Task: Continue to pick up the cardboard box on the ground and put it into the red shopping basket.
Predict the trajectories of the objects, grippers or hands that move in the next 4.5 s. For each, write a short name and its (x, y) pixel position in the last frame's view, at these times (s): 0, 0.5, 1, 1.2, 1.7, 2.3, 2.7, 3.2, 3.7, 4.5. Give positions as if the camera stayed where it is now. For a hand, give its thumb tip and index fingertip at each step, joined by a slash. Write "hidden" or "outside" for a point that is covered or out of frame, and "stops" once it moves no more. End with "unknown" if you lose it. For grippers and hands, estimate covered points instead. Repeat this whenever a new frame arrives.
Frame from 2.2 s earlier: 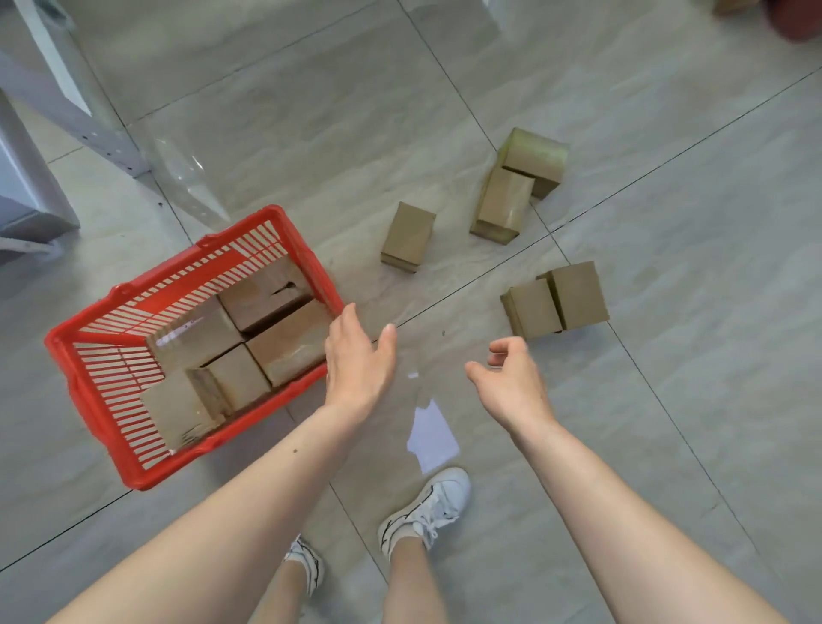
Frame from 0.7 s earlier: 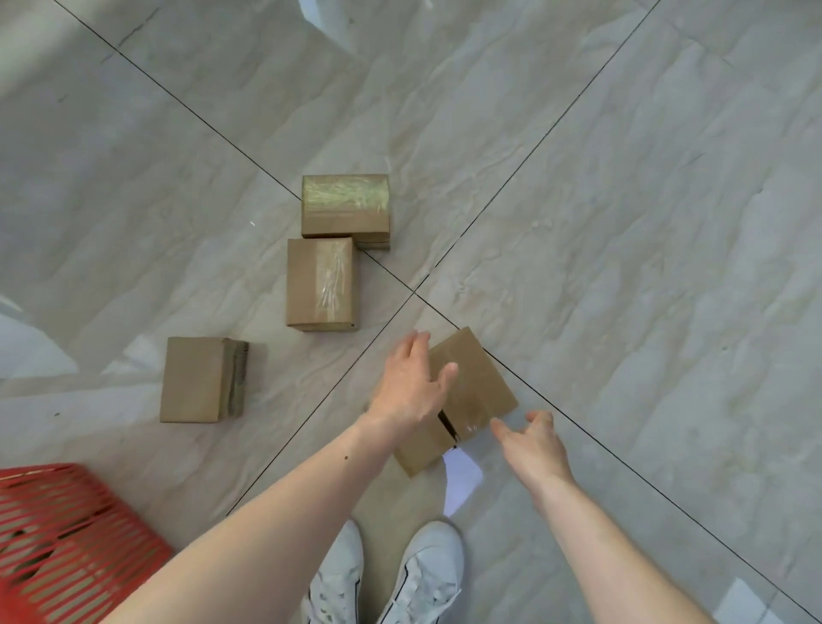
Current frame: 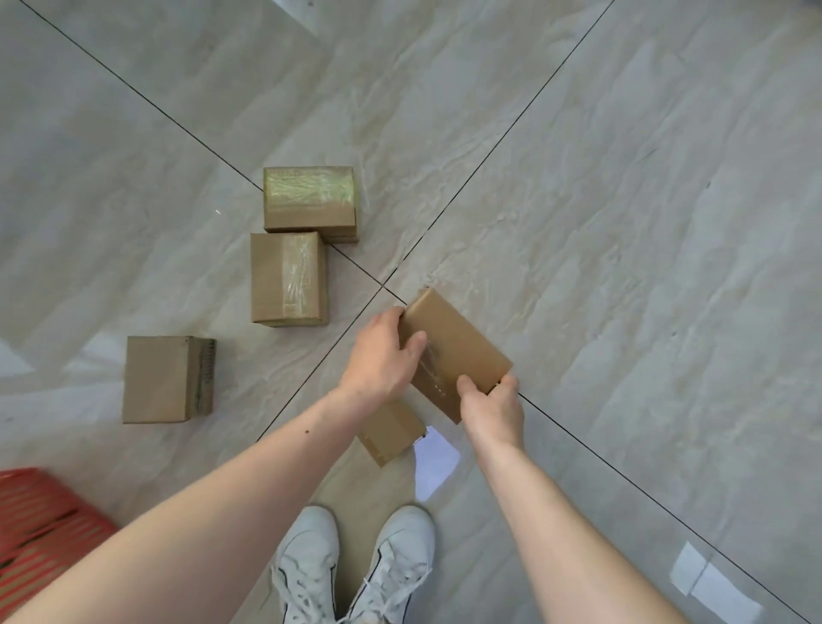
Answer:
brown cardboard box with clear tape: (456, 350) (358, 341) (202, 471) (78, 557) outside outside outside outside outside outside
left hand: (421, 332)/(409, 320) (284, 361)/(229, 329) (41, 589)/outside outside outside outside outside outside outside outside
right hand: (464, 381)/(484, 380) (353, 366)/(446, 334) (157, 549)/(278, 433) outside/(128, 528) outside outside outside outside outside outside

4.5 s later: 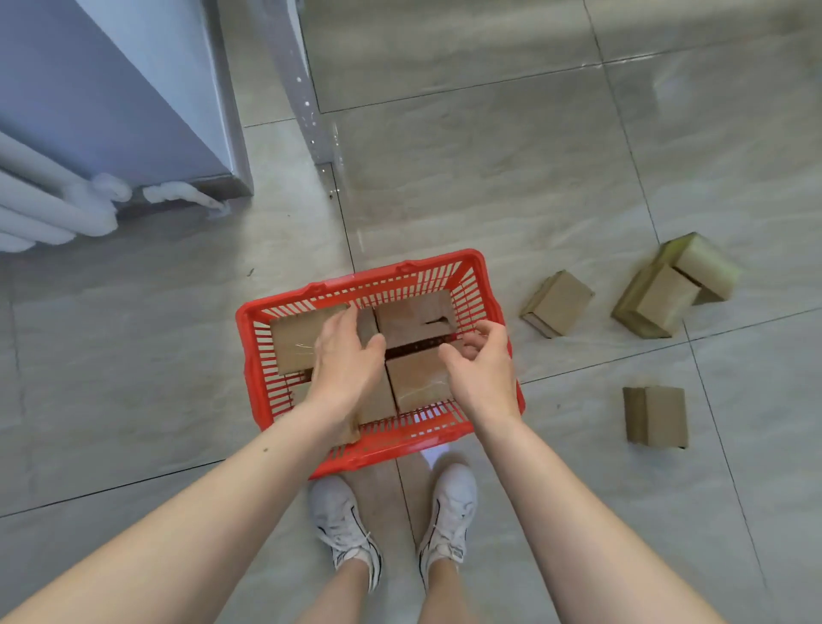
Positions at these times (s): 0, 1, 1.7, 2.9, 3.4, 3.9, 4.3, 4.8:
cardboard box with wrinkled clear tape: (656, 301) (656, 301) (656, 301) (727, 261) (732, 241) (655, 282) (513, 318) (430, 333)
left hand: (375, 331)/(350, 301) (731, 321)/(687, 297) (682, 292)/(652, 283) (734, 256)/(694, 232) (745, 233)/(691, 200) (667, 286)/(602, 259) (508, 335)/(445, 320) (393, 353)/(364, 316)
right hand: (443, 345)/(471, 322) (786, 348)/(799, 339) (718, 294)/(730, 294) (766, 247)/(782, 254) (780, 226)/(780, 220) (695, 267)/(691, 251) (551, 306)/(559, 296) (449, 332)/(471, 305)

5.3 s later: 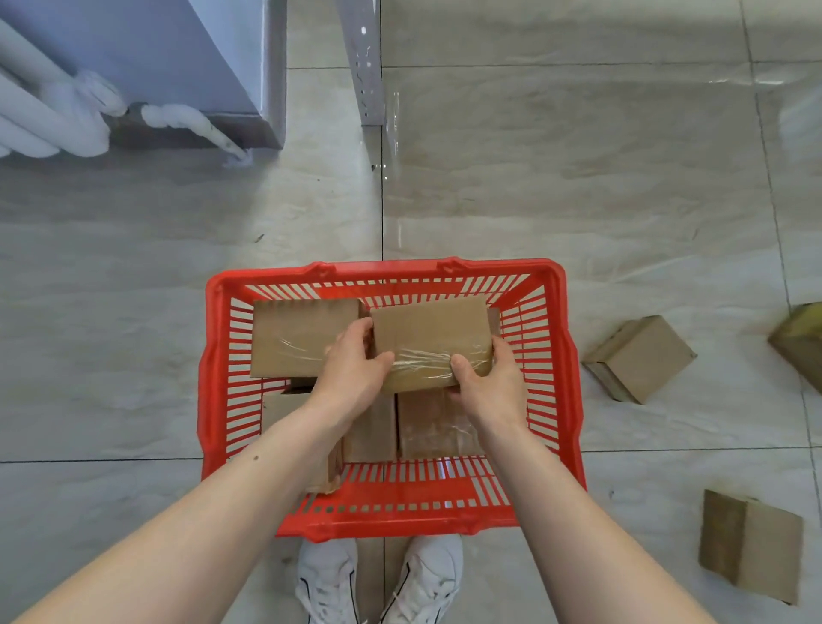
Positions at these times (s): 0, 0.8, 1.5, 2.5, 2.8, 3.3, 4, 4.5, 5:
cardboard box with wrinkled clear tape: (432, 342) (410, 329) stops
cardboard box with yellowish tape: (801, 342) (801, 342) (801, 342) (801, 342) (801, 342) (801, 342) outside outside outside
left hand: (391, 349)/(375, 316) (407, 353)/(380, 309) (696, 469)/(644, 396) outside outside outside outside outside outside
right hand: (454, 355)/(482, 333) (478, 362)/(508, 354) outside outside outside outside outside outside outside

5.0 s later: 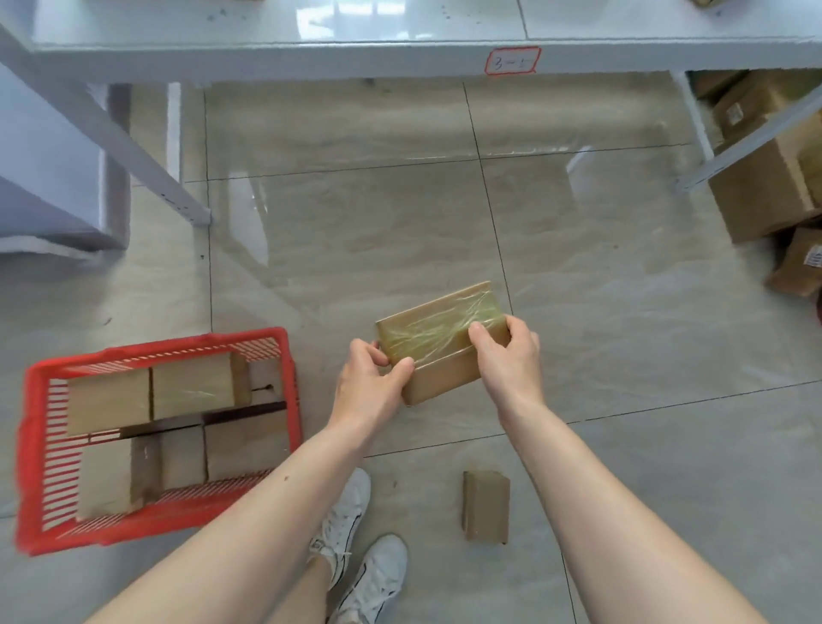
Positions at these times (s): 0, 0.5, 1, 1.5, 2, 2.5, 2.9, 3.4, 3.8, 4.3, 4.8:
cardboard box with yellowish tape: (441, 341) (253, 395) (229, 405) (237, 390) (237, 402) (245, 389) (253, 385) (250, 385) (258, 379) (256, 388) (256, 388)
left hand: (411, 358)/(384, 363) (223, 439)/(206, 424) (202, 441)/(206, 426) (221, 425)/(226, 420) (221, 419)/(205, 410) (229, 422)/(216, 403) (241, 419)/(231, 400) (236, 424)/(239, 413) (247, 419)/(245, 415) (214, 420)/(222, 417) (264, 397)/(276, 396)
right hand: (475, 321)/(497, 313) (260, 371)/(286, 337) (221, 389)/(243, 346) (211, 389)/(228, 341) (214, 380)/(261, 353) (249, 368)/(275, 364) (253, 377)/(281, 358) (244, 402)/(262, 365) (247, 406)/(259, 373) (249, 416)/(265, 387) (357, 410)/(389, 388)

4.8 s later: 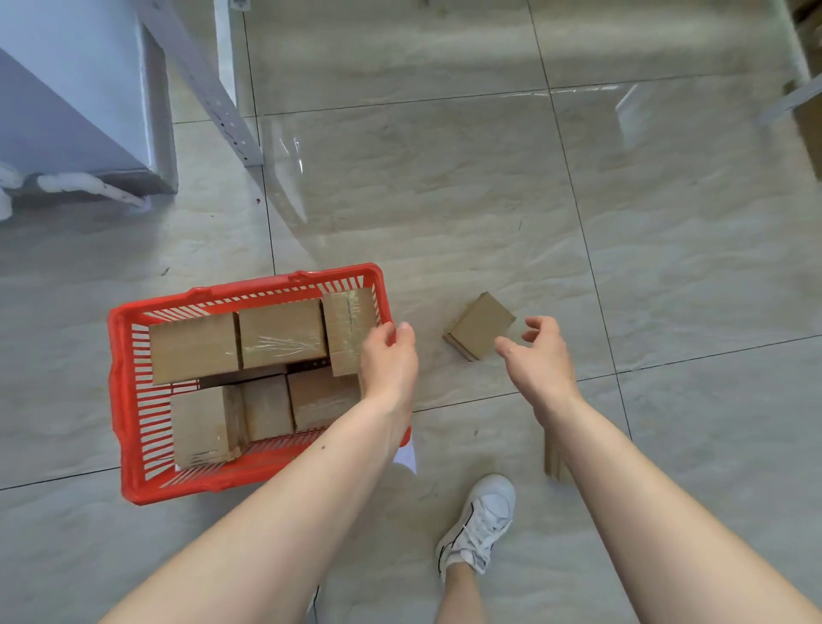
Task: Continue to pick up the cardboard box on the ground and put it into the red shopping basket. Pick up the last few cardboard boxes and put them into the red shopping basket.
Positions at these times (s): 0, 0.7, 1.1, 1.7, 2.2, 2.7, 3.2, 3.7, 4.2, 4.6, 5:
small plain cardboard box: (479, 325) (479, 325) (484, 326) (516, 307) (532, 294) (425, 390) (252, 424) (257, 411) (266, 407) stops
left hand: (405, 323)/(414, 324) (466, 315)/(457, 320) (462, 316)/(453, 320) (508, 305)/(484, 302) (540, 298)/(491, 293) (401, 409)/(374, 399) (199, 460)/(201, 444) (209, 441)/(209, 433) (231, 426)/(223, 425) (219, 434)/(211, 436) (239, 442)/(235, 436)
right hand: (501, 337)/(525, 316) (528, 320)/(541, 306) (499, 317)/(508, 308) (538, 281)/(543, 275) (565, 252)/(570, 236) (427, 366)/(448, 327) (211, 448)/(270, 360) (229, 426)/(274, 368) (252, 419)/(284, 376) (256, 424)/(288, 384) (275, 441)/(324, 398)

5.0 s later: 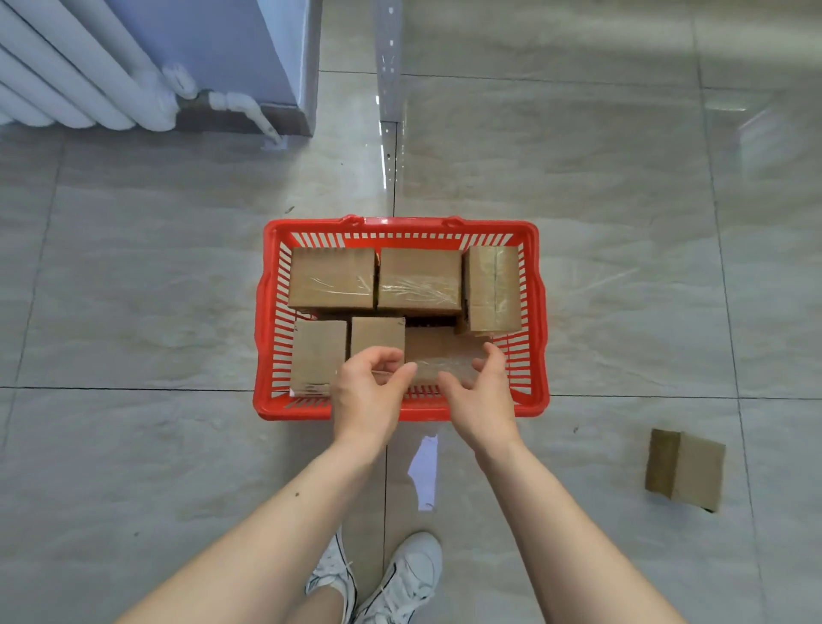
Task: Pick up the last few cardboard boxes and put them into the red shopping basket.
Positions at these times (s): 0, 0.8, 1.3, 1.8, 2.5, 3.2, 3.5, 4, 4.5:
small creased cardboard box: (685, 470) (685, 470) (685, 470) (684, 469) (748, 464) (773, 440) (671, 437) (504, 368) (453, 349)
left hand: (412, 362)/(404, 356) (813, 457)/(783, 437) (815, 485)/(787, 462) (714, 450)/(678, 435) (788, 463)/(747, 439) outside/(778, 411) (714, 468)/(658, 432) (488, 384)/(454, 336) (424, 351)/(413, 329)
right hand: (442, 371)/(486, 340) outside outside (730, 475)/(733, 471) (808, 468)/(795, 467) outside (746, 444)/(720, 426) (532, 370)/(538, 352) (465, 347)/(478, 333)

